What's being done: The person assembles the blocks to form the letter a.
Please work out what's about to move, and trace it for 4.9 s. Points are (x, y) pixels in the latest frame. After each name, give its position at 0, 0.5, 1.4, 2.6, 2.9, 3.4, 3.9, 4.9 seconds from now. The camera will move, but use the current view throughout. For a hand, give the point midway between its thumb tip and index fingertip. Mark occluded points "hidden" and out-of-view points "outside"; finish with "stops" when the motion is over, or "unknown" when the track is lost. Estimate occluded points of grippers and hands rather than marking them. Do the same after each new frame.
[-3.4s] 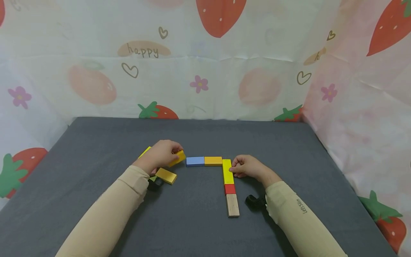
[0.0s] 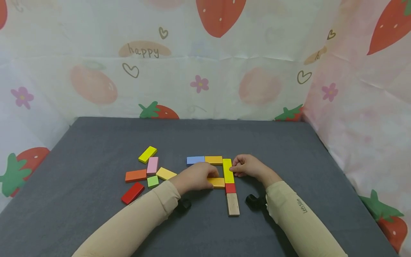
pale yellow rectangular block: (166, 174) (166, 174) (166, 174) (172, 180) (174, 182) (176, 184) (186, 182) (195, 183)
left hand: (213, 179) (206, 173) (178, 164) (173, 171) (174, 177) (176, 181) (185, 178) (193, 179)

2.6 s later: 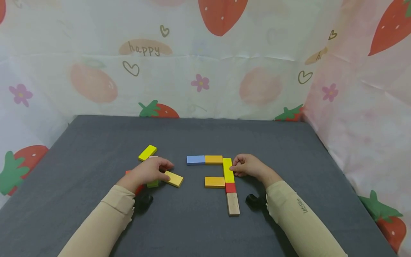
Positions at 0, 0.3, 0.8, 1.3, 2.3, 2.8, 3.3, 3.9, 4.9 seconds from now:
pale yellow rectangular block: (173, 179) (175, 182) (177, 184) (186, 181) (195, 182) stops
left hand: (173, 170) (174, 176) (176, 180) (185, 178) (193, 179) (194, 178) (196, 177) (196, 178) (187, 171)

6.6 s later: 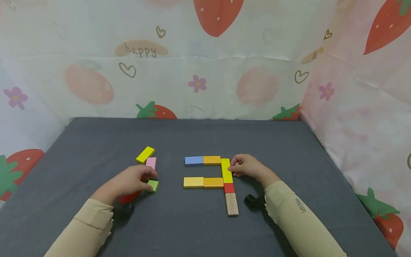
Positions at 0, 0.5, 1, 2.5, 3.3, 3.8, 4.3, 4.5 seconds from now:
long red block: (130, 197) (130, 197) (130, 197) (132, 197) (141, 184) (160, 182) (173, 187) (174, 188)
left hand: (157, 181) (158, 184) (155, 184) (142, 189) (151, 175) (165, 171) (177, 175) (178, 176)

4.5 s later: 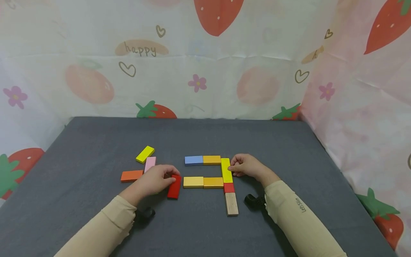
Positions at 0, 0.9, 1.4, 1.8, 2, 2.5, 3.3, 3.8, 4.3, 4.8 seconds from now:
red-orange rectangular block: (132, 176) (132, 176) (132, 176) (132, 176) (132, 176) (132, 176) (133, 176) (132, 177) (135, 180) (149, 180)
left hand: (178, 175) (178, 180) (179, 180) (174, 174) (166, 170) (145, 163) (139, 170) (139, 174) (142, 175) (153, 174)

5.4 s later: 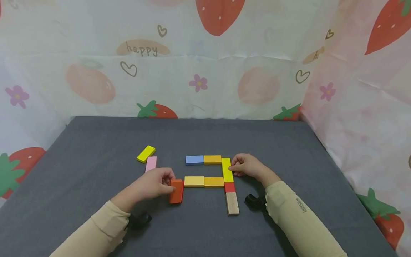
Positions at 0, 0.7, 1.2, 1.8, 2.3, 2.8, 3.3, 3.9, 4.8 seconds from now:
red-orange rectangular block: (177, 191) (180, 207) (180, 214) stops
left hand: (174, 183) (175, 198) (171, 206) (171, 207) (170, 200) (177, 186) (181, 181) (186, 180) (184, 205)

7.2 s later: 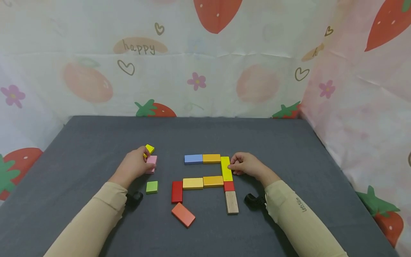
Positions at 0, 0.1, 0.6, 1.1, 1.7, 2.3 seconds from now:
pink rectangular block: (152, 163) (153, 163) (160, 165) (175, 169) (203, 195) (211, 216)
left hand: (154, 159) (155, 159) (161, 163) (175, 167) (202, 190) (210, 208)

